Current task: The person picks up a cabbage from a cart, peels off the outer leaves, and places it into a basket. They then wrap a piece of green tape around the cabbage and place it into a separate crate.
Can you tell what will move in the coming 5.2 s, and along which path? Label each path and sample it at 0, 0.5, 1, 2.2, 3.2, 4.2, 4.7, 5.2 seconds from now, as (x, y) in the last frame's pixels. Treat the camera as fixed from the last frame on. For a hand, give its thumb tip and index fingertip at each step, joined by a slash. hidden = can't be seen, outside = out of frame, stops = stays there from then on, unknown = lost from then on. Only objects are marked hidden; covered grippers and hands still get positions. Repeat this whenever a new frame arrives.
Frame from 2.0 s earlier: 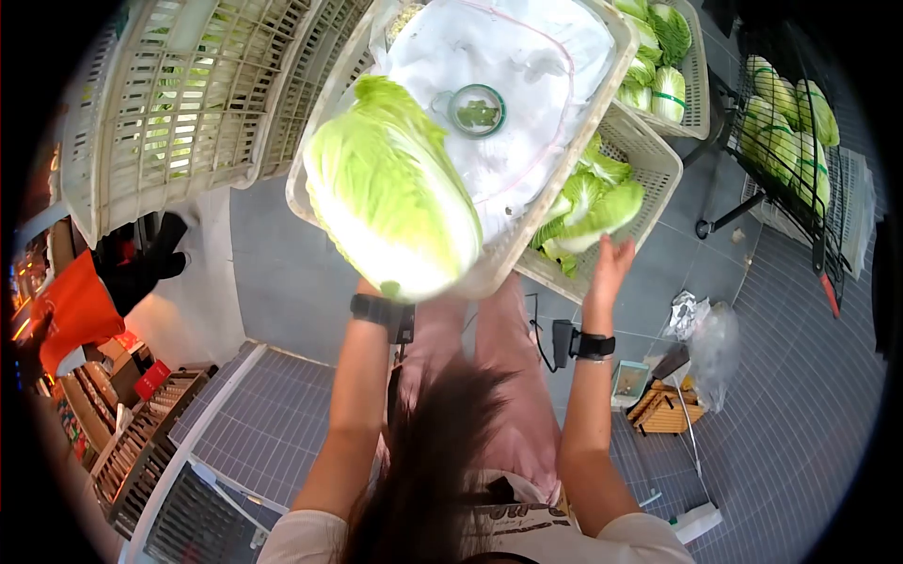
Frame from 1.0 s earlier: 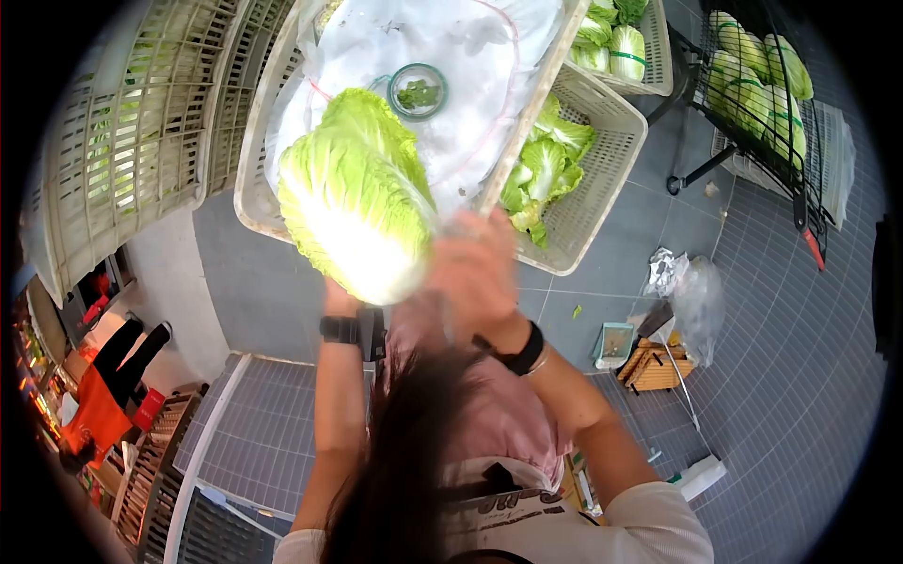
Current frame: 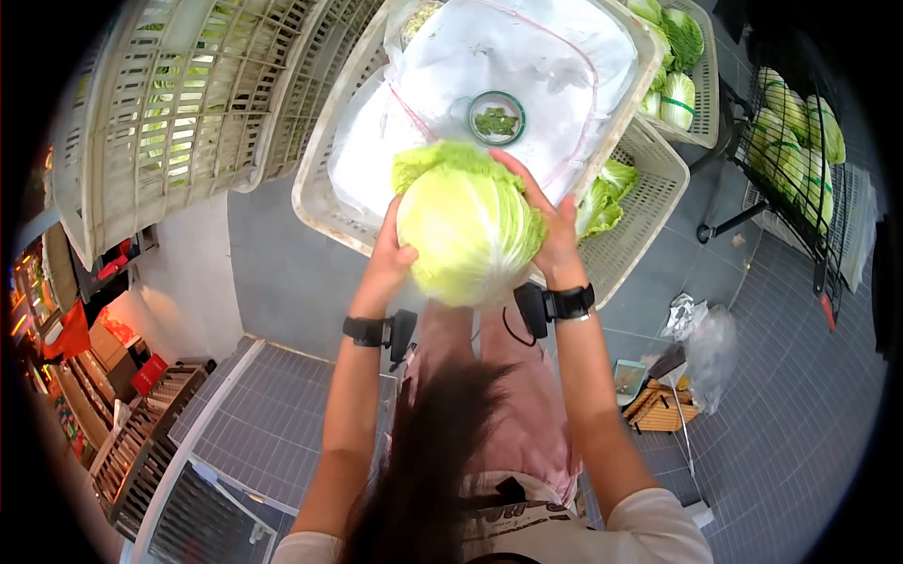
large napa cabbage: (466, 223) (439, 208) (446, 165) stops
roll of green tape: (495, 118) (495, 118) (499, 117) (505, 278) (535, 200) (553, 159) (522, 163) (526, 166)
left hand: (415, 245)/(414, 191) (406, 192)/(398, 165) (371, 158)/(372, 143) (451, 263)/(461, 239) (412, 234)/(417, 239) (392, 180)/(387, 186) (391, 184)/(385, 183) (447, 212)/(387, 177)
right hand: (576, 191)/(494, 156) (456, 162)/(451, 150) (508, 109)/(515, 98) (516, 257)/(520, 251) (551, 194)/(544, 173) (580, 159)/(583, 153) (506, 191)/(502, 152) (515, 198)/(519, 167)

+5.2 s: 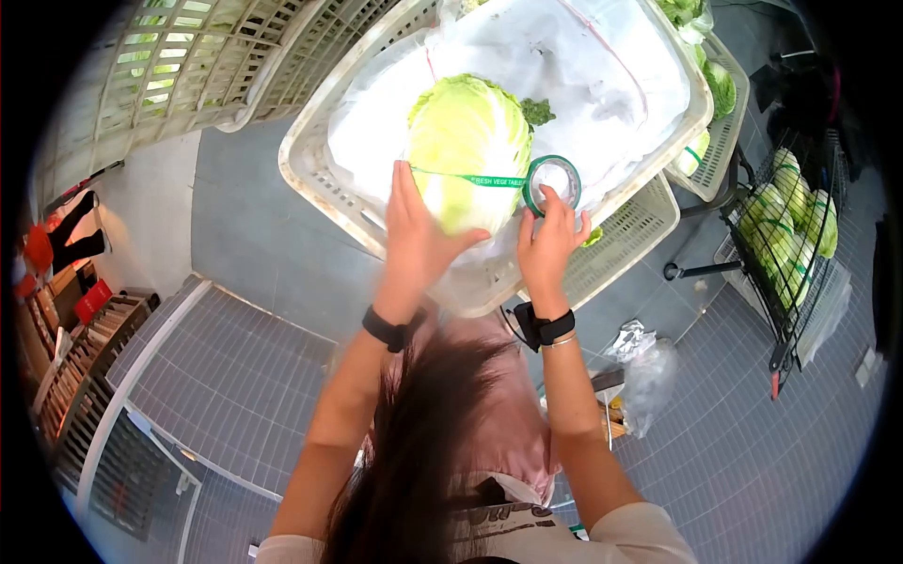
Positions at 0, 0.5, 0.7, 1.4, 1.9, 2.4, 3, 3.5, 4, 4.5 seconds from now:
large napa cabbage: (468, 155) (464, 156) (462, 158) (463, 158) (467, 159) (460, 162) (491, 163) (501, 151) stops
roll of green tape: (552, 186) (564, 201) (589, 237) (556, 189) (551, 165) (543, 173) (584, 224) (567, 179) (549, 191) (546, 208)
left hand: (459, 215)/(406, 160) (465, 223)/(400, 156) (461, 229)/(398, 159) (462, 219)/(401, 156) (455, 221)/(408, 153) (454, 172)/(434, 153) (421, 159)/(456, 149) (436, 128)/(456, 142) (389, 178)/(385, 164) (495, 214)/(456, 167)
right hand: (529, 215)/(544, 186) (559, 209)/(559, 197) (573, 238)/(575, 228) (537, 187)/(544, 176) (532, 188)/(509, 190) (513, 179)/(495, 167) (524, 227)/(586, 187) (539, 201)/(558, 163) (555, 192)/(555, 173) (565, 185)/(555, 174)

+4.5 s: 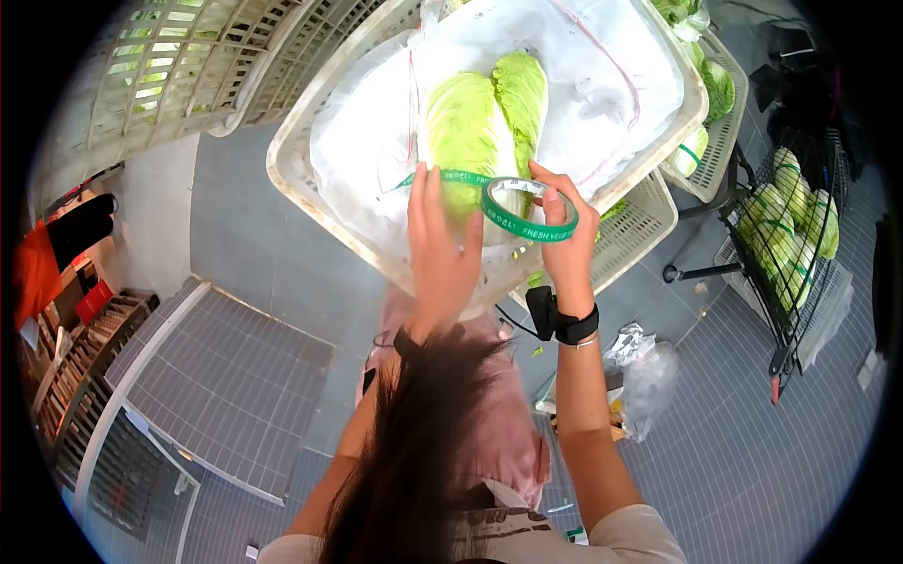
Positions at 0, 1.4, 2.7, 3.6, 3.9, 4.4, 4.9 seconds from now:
large napa cabbage: (476, 152) (442, 144) (431, 159) (403, 186) (393, 209) hidden hidden
roll of green tape: (529, 209) (519, 162) (532, 173) (511, 207) (532, 264) (399, 384) (440, 489)
left hand: (475, 215)/(434, 168) (477, 211)/(378, 177) (451, 234)/(370, 181) (412, 258)/(389, 210) unknown
right hand: (547, 184)/(537, 173) (536, 164)/(511, 164) (547, 159)/(540, 154) (504, 165)/(471, 162) (566, 204)/(526, 190) (431, 321)/(461, 301) (459, 438)/(498, 438)

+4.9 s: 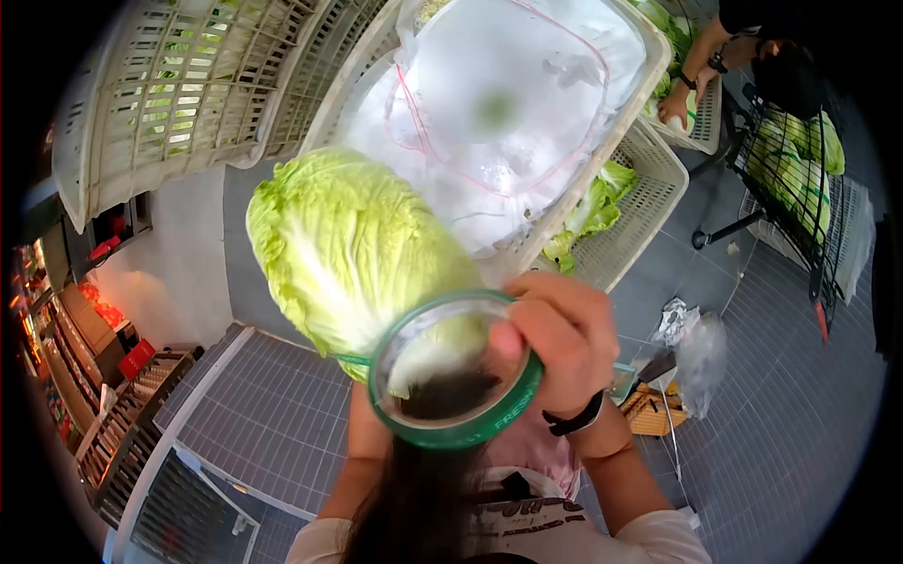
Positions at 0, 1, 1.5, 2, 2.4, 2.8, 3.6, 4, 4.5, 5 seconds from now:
roll of green tape: (456, 369) (513, 343) hidden hidden hidden hidden hidden hidden hidden (256, 425)
small knife with light blue handle: hidden (433, 258) (433, 258) (442, 268) (462, 235) (403, 250) hidden hidden hidden hidden
right hand: (471, 321)/(504, 304) (532, 303)/(523, 283) (504, 245)/(491, 201) (456, 266)/(451, 273) (494, 232)/(495, 234) (453, 250)/(451, 241) (427, 245)/(426, 240) (391, 254)/(389, 246) (259, 357)/(252, 350) (248, 415)/(216, 392)

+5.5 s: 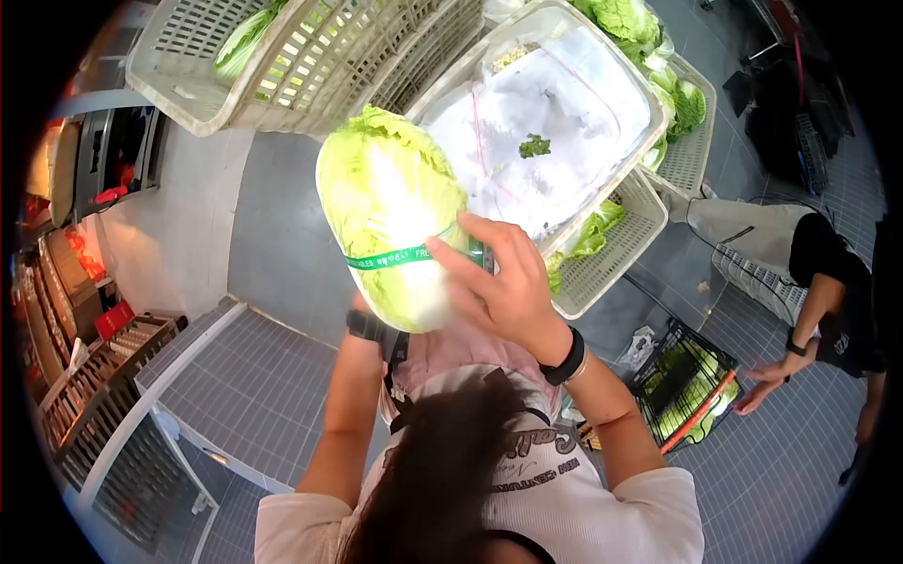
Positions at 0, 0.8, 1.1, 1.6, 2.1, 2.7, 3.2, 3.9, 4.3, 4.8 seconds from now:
roll of green tape: (480, 255) (418, 217) (406, 225) (384, 240) (360, 256) hidden hidden hidden hidden (507, 308)
small knife with light blue handle: hidden hidden hidden hidden hidden (398, 188) (415, 202) hidden hidden hidden
right hand: (456, 276)/(434, 244) (429, 237)/(352, 204) (438, 230)/(345, 207) (408, 226)/(310, 203) (367, 262)/(298, 191) (416, 180)/(401, 153) (423, 184)/(413, 206) (447, 259)/(458, 255) (497, 218)/(501, 217) (503, 278)/(515, 280)

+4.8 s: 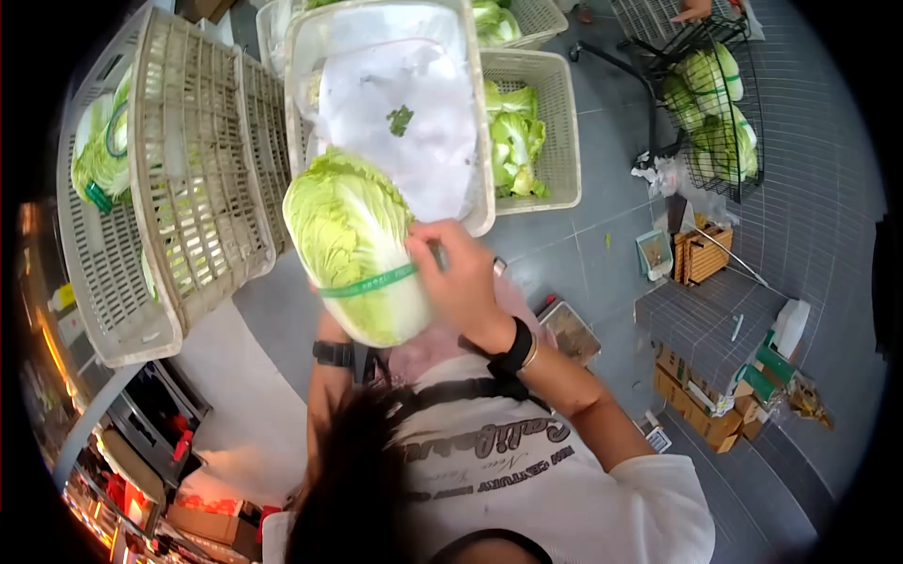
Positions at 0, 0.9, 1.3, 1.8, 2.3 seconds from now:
roll of green tape: (437, 257) (737, 381) (743, 431) hidden hidden
right hand: (412, 240)/(421, 233) (743, 372)/(742, 371) (747, 426)/(747, 426) (744, 438)/(744, 439) (747, 442)/(746, 442)

